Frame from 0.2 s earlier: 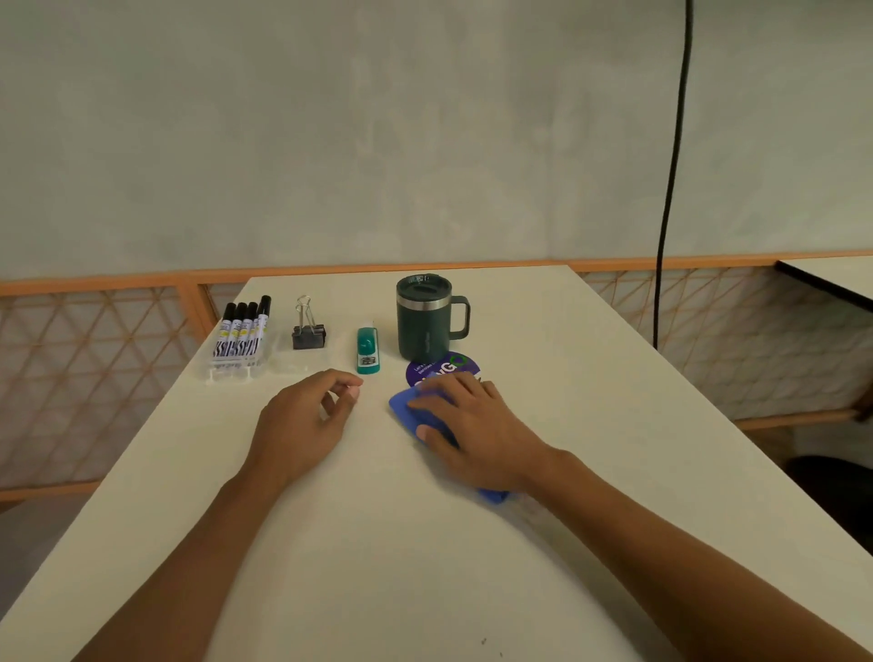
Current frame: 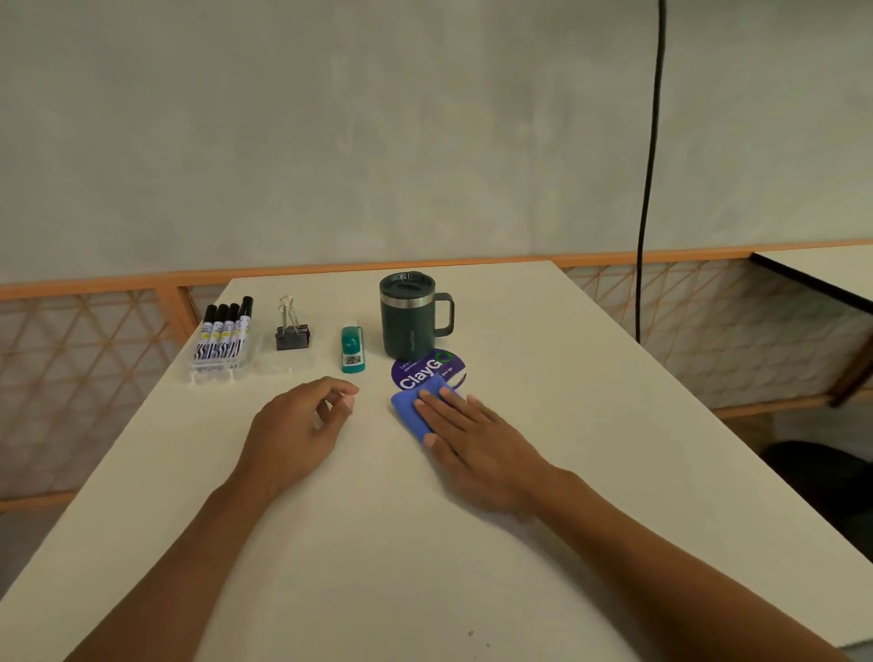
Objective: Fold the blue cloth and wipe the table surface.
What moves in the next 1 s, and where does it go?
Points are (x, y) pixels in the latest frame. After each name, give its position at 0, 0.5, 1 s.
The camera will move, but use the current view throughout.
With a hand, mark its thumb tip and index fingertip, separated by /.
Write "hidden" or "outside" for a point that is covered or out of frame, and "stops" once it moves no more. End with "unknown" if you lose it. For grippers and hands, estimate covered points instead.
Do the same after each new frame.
folded blue cloth: (447, 431) (649, 469) (734, 485)
left hand: (345, 397)/(353, 389) (391, 408)/(400, 395) (384, 407)/(388, 397)
right hand: (432, 434)/(420, 396) (633, 469)/(620, 424) (716, 488)/(698, 439)

